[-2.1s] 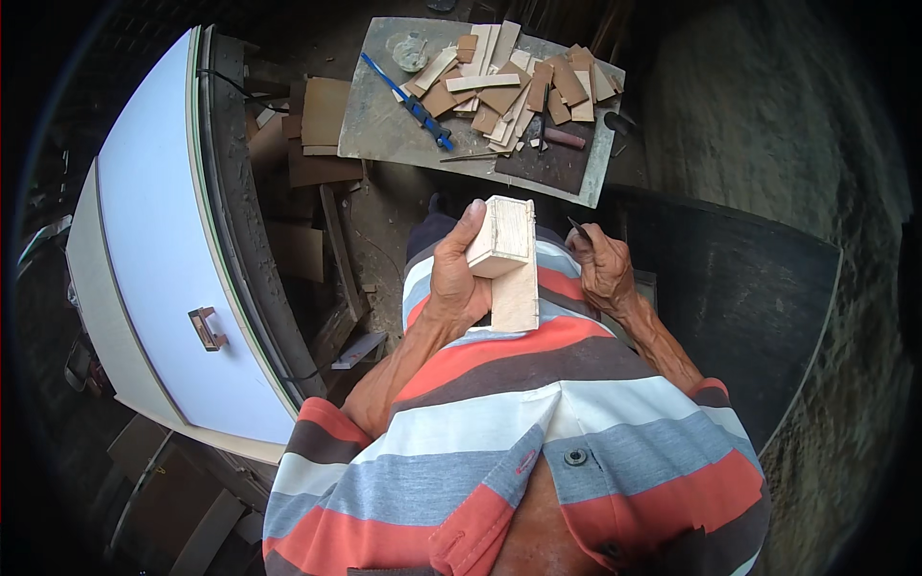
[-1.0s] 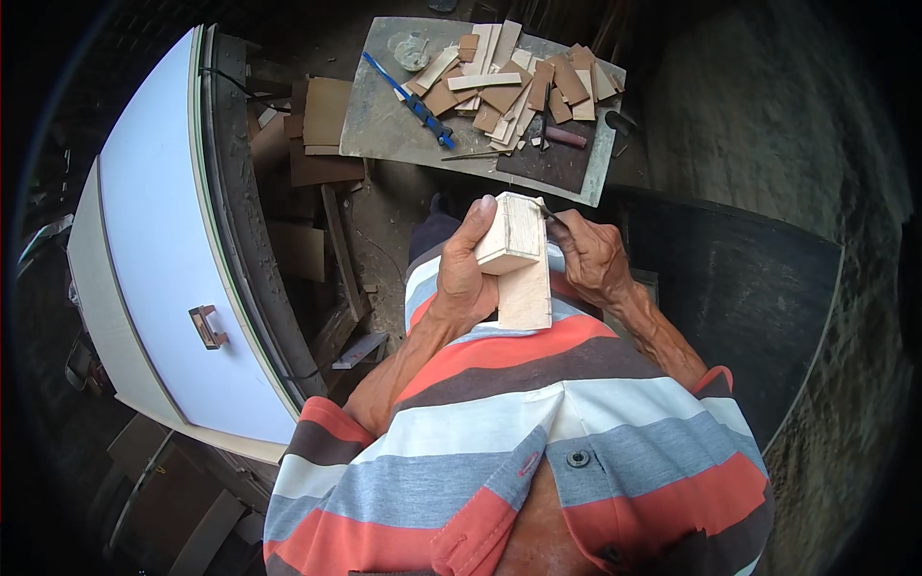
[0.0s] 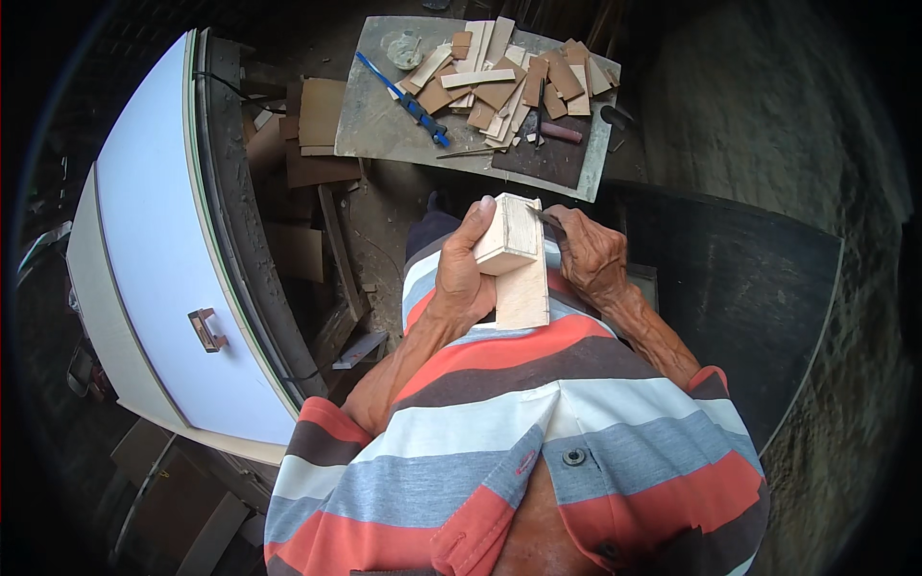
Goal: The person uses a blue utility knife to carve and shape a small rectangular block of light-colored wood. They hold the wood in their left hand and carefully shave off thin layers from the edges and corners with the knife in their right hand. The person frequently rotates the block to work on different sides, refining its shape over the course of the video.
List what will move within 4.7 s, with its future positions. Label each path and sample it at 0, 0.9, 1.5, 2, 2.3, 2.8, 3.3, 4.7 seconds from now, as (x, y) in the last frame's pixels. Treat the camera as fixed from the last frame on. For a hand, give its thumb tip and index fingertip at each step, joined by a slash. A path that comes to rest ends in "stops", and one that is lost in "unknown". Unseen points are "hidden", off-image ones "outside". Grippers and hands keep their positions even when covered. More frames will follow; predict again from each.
small dark metal carving knife: (550, 220) (540, 207) (538, 224) (545, 225) (545, 223) (530, 230) (546, 223) (560, 225)
left hand: (479, 200)/(516, 203) (477, 200)/(509, 201) (478, 207)/(508, 209) (466, 202)/(503, 208) (465, 203)/(501, 207) (471, 208)/(502, 212) (460, 197)/(500, 199) (459, 202)/(498, 204)
right hand: (559, 229)/(558, 217) (551, 205)/(556, 231) (552, 220)/(563, 248) (559, 222)/(557, 241) (558, 225)/(557, 239) (545, 226)/(549, 245) (554, 229)/(558, 224) (578, 234)/(572, 232)

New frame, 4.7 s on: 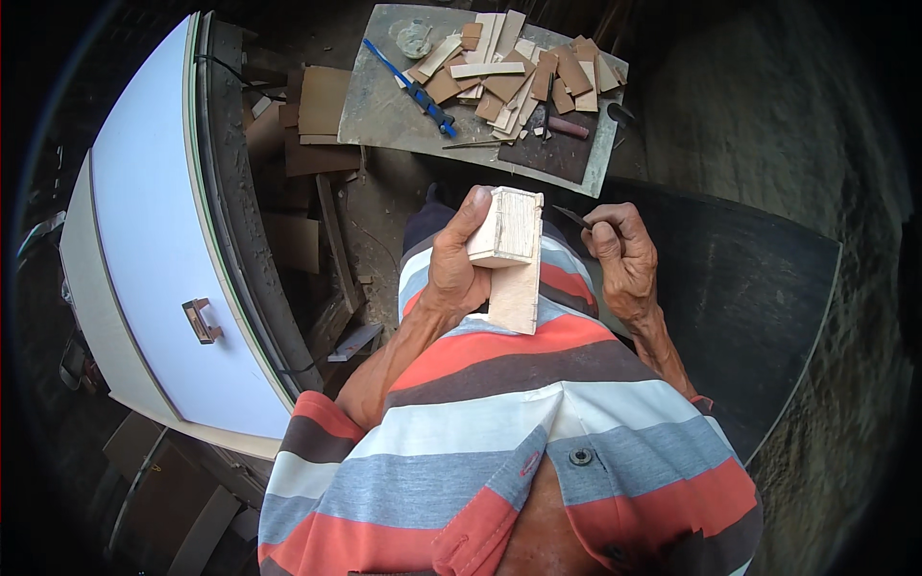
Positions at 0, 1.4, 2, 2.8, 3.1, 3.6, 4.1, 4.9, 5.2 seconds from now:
small light wooden box-shaped model: (511, 252) (522, 254) (519, 266) (508, 234) (512, 236) (517, 239) (517, 246) (490, 225) (476, 222)
small dark metal carving knife: (573, 217) (566, 218) (558, 228) (566, 190) (556, 188) (553, 186) (556, 202) (546, 189) (532, 189)
left hand: (473, 191)/(512, 194) (488, 193)/(523, 197) (489, 205)/(517, 210) (488, 190)/(492, 177) (466, 172)/(506, 174) (480, 176)/(508, 178) (477, 181)/(511, 183) (454, 154)/(493, 159) (446, 151)/(484, 162)
right hand: (592, 226)/(585, 224) (582, 220)/(579, 233) (571, 229)/(570, 245) (590, 206)/(570, 211) (572, 206)/(565, 194) (566, 196)/(564, 210) (567, 205)/(572, 231) (560, 195)/(567, 213) (541, 195)/(551, 216)

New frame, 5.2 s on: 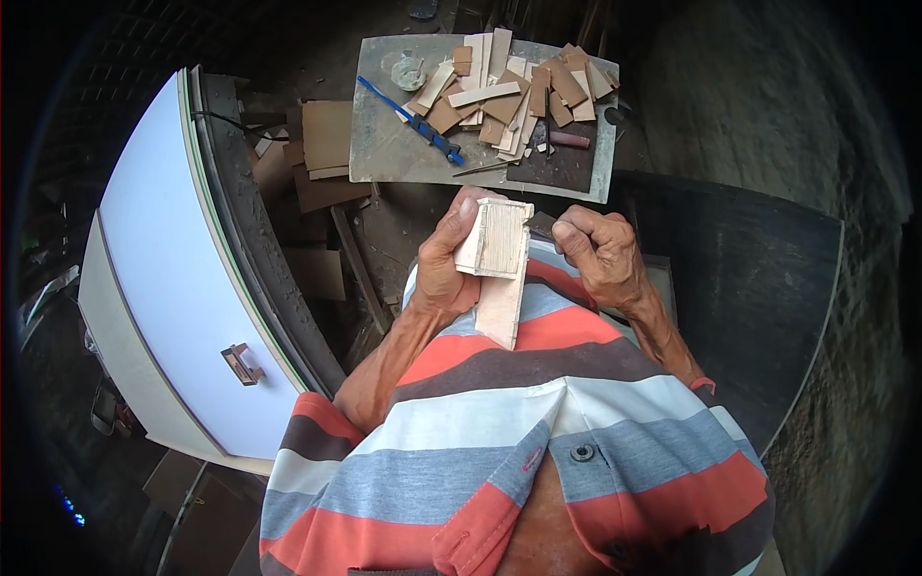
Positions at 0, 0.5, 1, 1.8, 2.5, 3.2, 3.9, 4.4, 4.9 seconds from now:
small dark metal carving knife: (545, 226) (536, 222) (536, 237) (578, 245) (564, 242) (564, 234) (570, 226) (566, 236) (566, 239)
left hand: (463, 203)/(498, 206) (451, 188)/(493, 195) (463, 192)/(500, 201) (483, 188)/(521, 193) (488, 190)/(522, 199) (481, 189)/(523, 199) (482, 184)/(523, 194) (488, 191)/(529, 201) (493, 193)/(529, 207)
right hand: (554, 231)/(564, 247) (557, 236)/(552, 235) (550, 244)/(548, 239) (597, 253)/(591, 255) (574, 253)/(580, 253) (584, 245)/(582, 245) (583, 230)/(580, 244) (577, 234)/(573, 263) (577, 239)/(575, 260)

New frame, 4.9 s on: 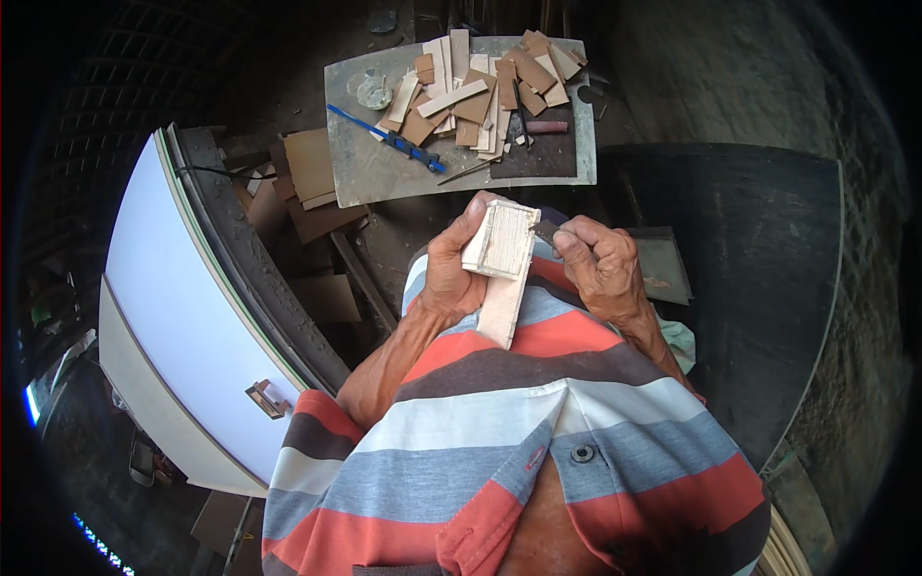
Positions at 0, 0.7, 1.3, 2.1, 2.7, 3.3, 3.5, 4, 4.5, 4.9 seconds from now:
small dark metal carving knife: (549, 233) (594, 205) (546, 220) (547, 231) (558, 234) (556, 206) (544, 212) (568, 213) (545, 220) (550, 221)
left hand: (469, 200)/(508, 207) (466, 197)/(509, 204) (472, 201)/(504, 200) (472, 202)/(506, 206) (473, 198)/(504, 200) (477, 199)/(485, 191) (479, 202)/(492, 193) (473, 201)/(498, 198) (461, 192)/(493, 191) (457, 191)/(491, 192)
right hand: (559, 232)/(562, 253) (588, 218)/(574, 226) (560, 220)/(562, 239) (560, 244)/(557, 228) (574, 238)/(571, 225) (567, 209)/(553, 214) (552, 211)/(542, 216) (569, 224)/(560, 211) (553, 227)/(549, 215) (556, 229)/(560, 226)

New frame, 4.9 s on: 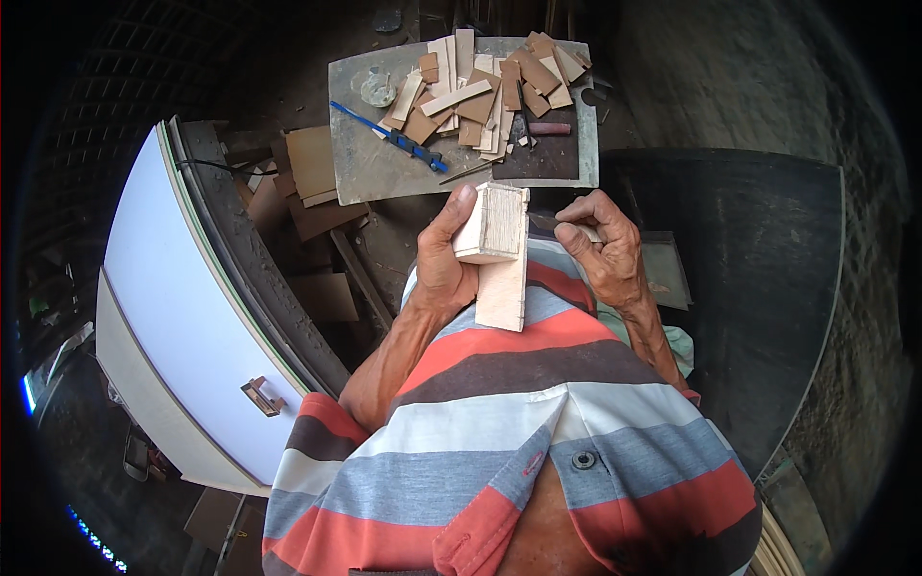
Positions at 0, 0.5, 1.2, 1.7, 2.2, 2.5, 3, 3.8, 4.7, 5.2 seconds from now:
small light wooden box-shaped model: (497, 249) (496, 250) (500, 258) (500, 257) (501, 256) (502, 243) (499, 242) (499, 237) (512, 187) (473, 155)
small dark metal carving knife: (552, 220) (545, 221) (542, 219) (544, 215) (571, 203) (565, 193) (536, 194) (573, 185) (555, 121) (531, 180)
left hand: (459, 188)/(493, 190) (460, 190)/(492, 190) (461, 202)/(494, 201) (463, 198)/(496, 200) (468, 197)/(498, 197) (485, 197)/(492, 186) (459, 183)/(490, 179) (464, 186)/(490, 180) (478, 188)/(487, 163) (443, 148)/(462, 137)
right hand: (558, 229)/(562, 226) (553, 228)/(557, 227) (557, 220)/(558, 225) (555, 213)/(555, 223) (573, 217)/(567, 228) (573, 199)/(561, 200) (543, 192)/(543, 204) (577, 192)/(567, 202) (541, 142)/(539, 138) (546, 183)/(531, 191)

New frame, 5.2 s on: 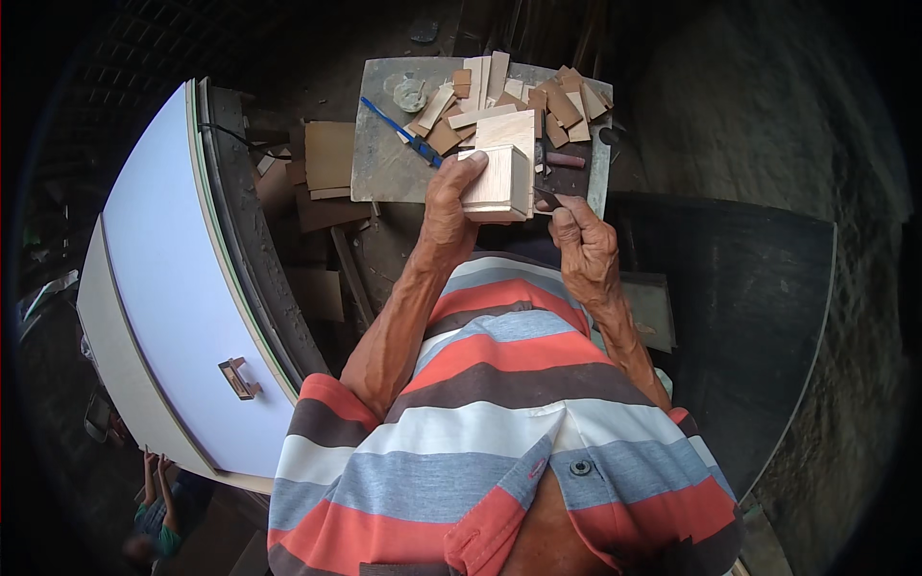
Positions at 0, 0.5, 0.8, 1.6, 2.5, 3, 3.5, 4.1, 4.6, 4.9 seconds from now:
small light wooden box-shaped model: (500, 168) (495, 163) (498, 165) (511, 164) (515, 168) (519, 185) (516, 175) stops
small dark metal carving knife: (550, 200) (545, 200) (540, 183) (552, 193) (551, 197) (561, 217) (549, 208) (568, 213) (547, 207) (550, 207)
left hand: (475, 156)/(491, 151) (464, 147)/(496, 148) (468, 145)/(504, 150) (480, 146)/(515, 152) (484, 152)/(519, 159) (486, 161)/(519, 166) stops
right hand: (565, 205)/(548, 212) (555, 216)/(548, 206) (551, 204)/(544, 188) (561, 211)/(559, 190) (560, 210)/(561, 197) (566, 218)/(567, 210) (555, 218)/(558, 211) (560, 226)/(561, 220) (556, 219)/(557, 212) (557, 218)/(555, 204)

